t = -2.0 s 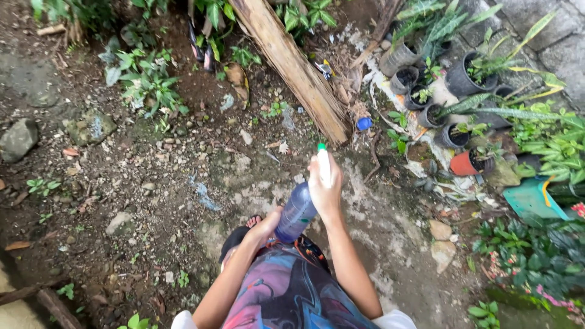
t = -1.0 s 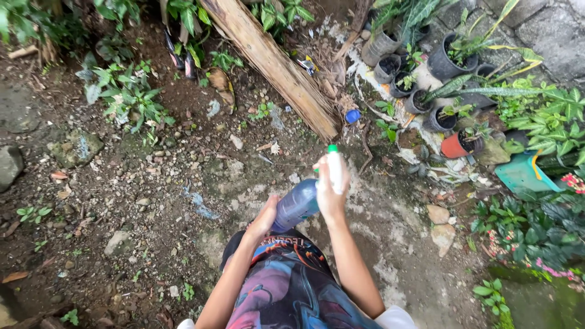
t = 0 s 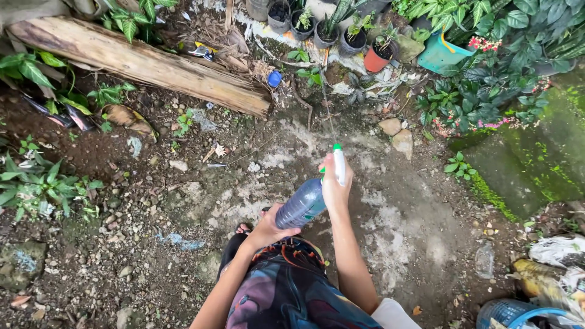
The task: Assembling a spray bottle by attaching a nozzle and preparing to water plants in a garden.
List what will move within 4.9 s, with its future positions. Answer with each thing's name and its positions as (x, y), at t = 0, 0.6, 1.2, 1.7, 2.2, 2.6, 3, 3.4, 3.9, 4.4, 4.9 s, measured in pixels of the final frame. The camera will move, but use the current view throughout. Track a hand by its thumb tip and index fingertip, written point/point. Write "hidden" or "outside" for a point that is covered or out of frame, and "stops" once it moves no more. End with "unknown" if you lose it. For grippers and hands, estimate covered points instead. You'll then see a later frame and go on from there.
blue spray bottle with white and green nozzle: (309, 196) (315, 186) (285, 191) (273, 189) (239, 209) (213, 240) (209, 257) (232, 207) (252, 207) stops
left hand: (299, 232)/(289, 205) (309, 223)/(299, 199) (304, 215)/(286, 199) (295, 215)/(278, 197) (266, 228)/(248, 210) (238, 253)/(232, 242) (243, 252)/(238, 237) (241, 213)/(241, 212) (259, 210)/(261, 199) (260, 210)/(261, 200) (263, 209)/(266, 199)
right hand: (331, 155)/(325, 159) (330, 145)/(325, 149) (266, 146)/(267, 146) (249, 146)/(254, 149) (202, 171)/(209, 174) (160, 211)/(167, 207) (150, 258)/(159, 252) (195, 256)/(195, 250) (243, 260)/(243, 253) (246, 259)/(248, 250) (241, 255)/(242, 250)

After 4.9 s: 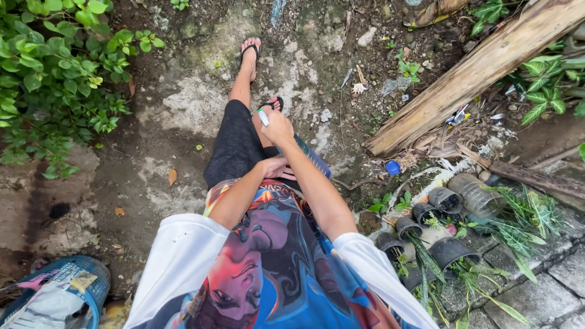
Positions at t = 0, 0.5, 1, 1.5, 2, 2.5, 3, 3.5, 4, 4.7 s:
blue spray bottle with white and green nozzle: (306, 151) (310, 152) (308, 148) (312, 140) (315, 139) stops
left hand: (298, 155)/(304, 158) (301, 154)/(305, 157) (298, 149)/(304, 154) (311, 142)/(313, 146) (313, 138)/(319, 149) (311, 138)/(315, 143) (310, 137)/(316, 144) (309, 137)/(317, 145) (309, 137)/(317, 145) (309, 138)/(315, 137)
right hand: (262, 117)/(265, 117) (266, 118)/(270, 120) (269, 112)/(270, 114) (269, 112)/(274, 112) stops

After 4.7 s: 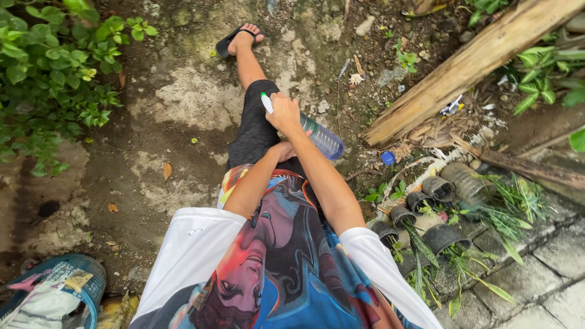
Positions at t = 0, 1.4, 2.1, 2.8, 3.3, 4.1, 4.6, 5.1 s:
blue spray bottle with white and green nozzle: (314, 132) (325, 138) (314, 110) (390, 46) outside outside hidden hidden
left hand: (309, 135)/(314, 133) (309, 131)/(314, 139) (317, 103)/(317, 79) (321, 69)/(329, 7) outside outside outside unknown
right hand: (270, 109)/(272, 104) (279, 97)/(283, 96) (268, 83)/(271, 76) (418, 31)/(426, 19) outside unknown

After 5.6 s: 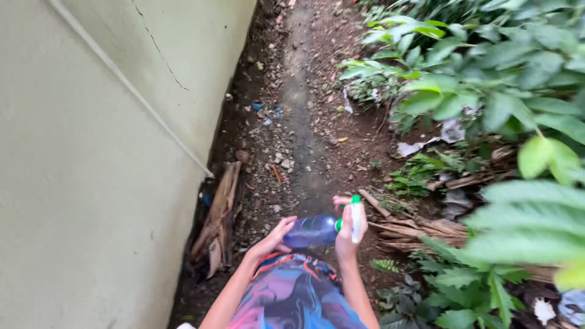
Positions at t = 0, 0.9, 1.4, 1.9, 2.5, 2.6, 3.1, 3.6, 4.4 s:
blue spray bottle with white and green nozzle: (318, 231) (322, 46) outside outside outside outside outside outside outside
left hand: (291, 225)/(296, 219) (303, 57)/(305, 65) outside/(320, 1) outside outside outside outside outside outside
right hand: (346, 204)/(338, 202) (336, 5)/(332, 7) outside outside outside outside outside outside outside

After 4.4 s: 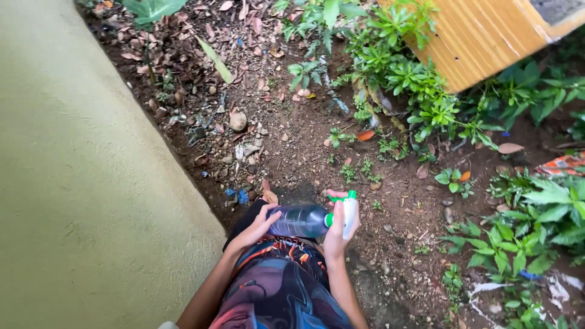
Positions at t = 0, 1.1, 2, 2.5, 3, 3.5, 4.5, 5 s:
blue spray bottle with white and green nozzle: (306, 220) (330, 273) (331, 322) (325, 320) (312, 254) (277, 223) (271, 235) (271, 249)
left hand: (279, 212)/(278, 205) (309, 241)/(306, 226) (322, 269)/(328, 257) (316, 261)/(326, 245) (289, 222)/(301, 210) (269, 191)/(280, 181) (267, 217)/(279, 220) (279, 220)/(293, 230)
right hand: (341, 201)/(336, 194) (378, 291)/(378, 277) outside outside (342, 271)/(339, 262) (298, 236)/(296, 231) (291, 221)/(292, 212) (280, 197)/(279, 202)

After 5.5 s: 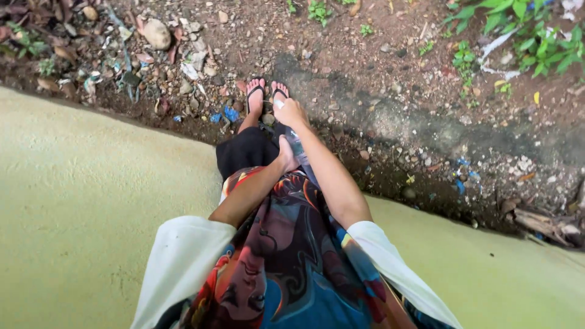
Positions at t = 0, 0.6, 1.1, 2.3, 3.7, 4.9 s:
blue spray bottle with white and green nozzle: (294, 146) (293, 146) (298, 144) (297, 145) (308, 146) (305, 148)

